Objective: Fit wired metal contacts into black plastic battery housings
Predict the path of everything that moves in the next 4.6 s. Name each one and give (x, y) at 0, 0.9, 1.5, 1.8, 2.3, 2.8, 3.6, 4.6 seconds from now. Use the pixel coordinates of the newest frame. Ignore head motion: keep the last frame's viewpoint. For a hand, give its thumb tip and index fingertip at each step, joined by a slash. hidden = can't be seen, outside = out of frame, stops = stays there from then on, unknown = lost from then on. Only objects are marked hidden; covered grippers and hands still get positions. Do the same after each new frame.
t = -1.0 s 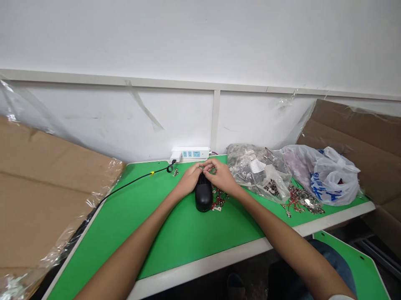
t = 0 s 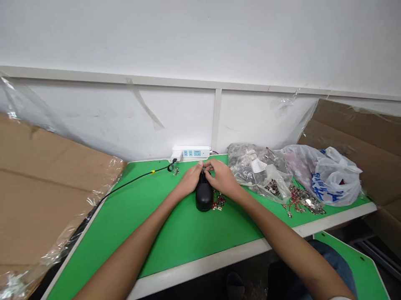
right hand: (207, 172)/(204, 169) (208, 170)/(204, 170) (208, 172)/(208, 174) (208, 171)/(208, 173) (207, 172)/(206, 171) (207, 171)/(208, 172) (209, 175)/(209, 173) (208, 176)/(208, 178)

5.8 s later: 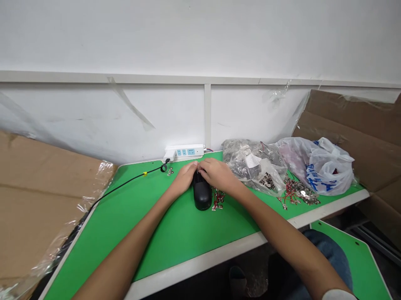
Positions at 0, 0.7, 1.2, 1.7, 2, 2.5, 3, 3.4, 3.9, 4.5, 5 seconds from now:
right hand: (201, 170)/(200, 172) (204, 168)/(203, 169) (204, 168)/(204, 170) (204, 168)/(205, 170) (204, 165)/(205, 169) (203, 166)/(206, 172) stops

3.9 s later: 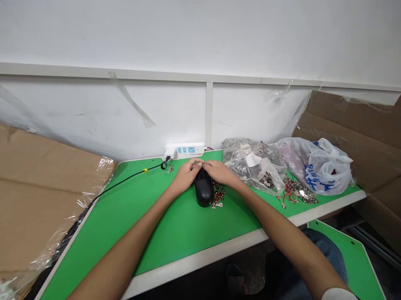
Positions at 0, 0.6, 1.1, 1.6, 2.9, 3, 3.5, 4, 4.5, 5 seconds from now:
black plastic battery housing: (204, 187) (204, 188) (204, 188) (204, 188) (205, 190) (206, 189) (202, 179) (200, 162) (204, 152) (202, 148)
left hand: (203, 164)/(205, 164) (203, 164)/(205, 164) (204, 165)/(205, 164) (204, 166)/(205, 164) (204, 167)/(205, 162) (203, 166)/(205, 162) (199, 160)/(199, 158) (187, 155)/(189, 154) (191, 157)/(193, 154) (201, 161)/(200, 157)
right hand: (204, 165)/(207, 172) (203, 166)/(207, 172) (202, 165)/(208, 172) (202, 166)/(207, 173) (201, 167)/(207, 172) (201, 167)/(207, 172) (202, 160)/(206, 171) (211, 146)/(203, 162) (211, 147)/(206, 157) (212, 149)/(208, 158)

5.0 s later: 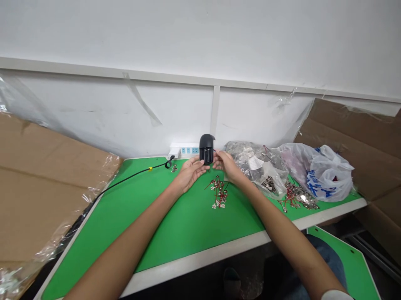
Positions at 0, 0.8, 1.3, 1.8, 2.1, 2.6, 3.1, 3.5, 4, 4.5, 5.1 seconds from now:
black plastic battery housing: (207, 149) (207, 150) (207, 151) (208, 150) (207, 150) (207, 150) (207, 151) (207, 152) (205, 151) (198, 149) (197, 149)
left hand: (206, 162)/(205, 158) (212, 165)/(208, 159) (210, 166)/(209, 158) (210, 167)/(209, 158) (210, 166)/(208, 157) (210, 167)/(208, 157) (213, 166)/(210, 157) (213, 166)/(210, 157) (211, 164)/(207, 158) (203, 158)/(201, 158) (203, 157)/(201, 158)
right hand: (216, 150)/(212, 159) (213, 166)/(213, 161) (212, 168)/(214, 163) (212, 168)/(214, 163) (212, 167)/(213, 163) (213, 166)/(212, 163) (215, 167)/(210, 164) (213, 167)/(209, 164) (211, 165)/(208, 166) (214, 182)/(213, 180) (210, 178)/(211, 180)

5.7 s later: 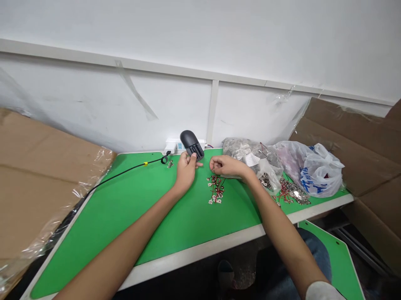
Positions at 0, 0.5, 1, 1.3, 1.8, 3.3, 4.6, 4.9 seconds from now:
black plastic battery housing: (192, 145) (194, 146) (195, 146) (196, 147) (197, 147) (204, 149) (199, 154) (198, 154)
wired metal contact: hidden hidden (209, 177) (208, 163) (210, 158) (213, 149) (206, 150) (205, 149)
left hand: (197, 153)/(196, 154) (199, 153)/(197, 155) (200, 154)/(198, 155) (200, 154)/(199, 156) (201, 155)/(199, 156) (206, 157)/(204, 157) (193, 150)/(202, 165) (193, 149)/(201, 164)
right hand: (217, 173)/(212, 171) (215, 182)/(212, 180) (213, 178)/(213, 179) (211, 164)/(209, 161) (215, 162)/(211, 158) (214, 149)/(218, 151) (205, 153)/(210, 152) (207, 151)/(211, 151)

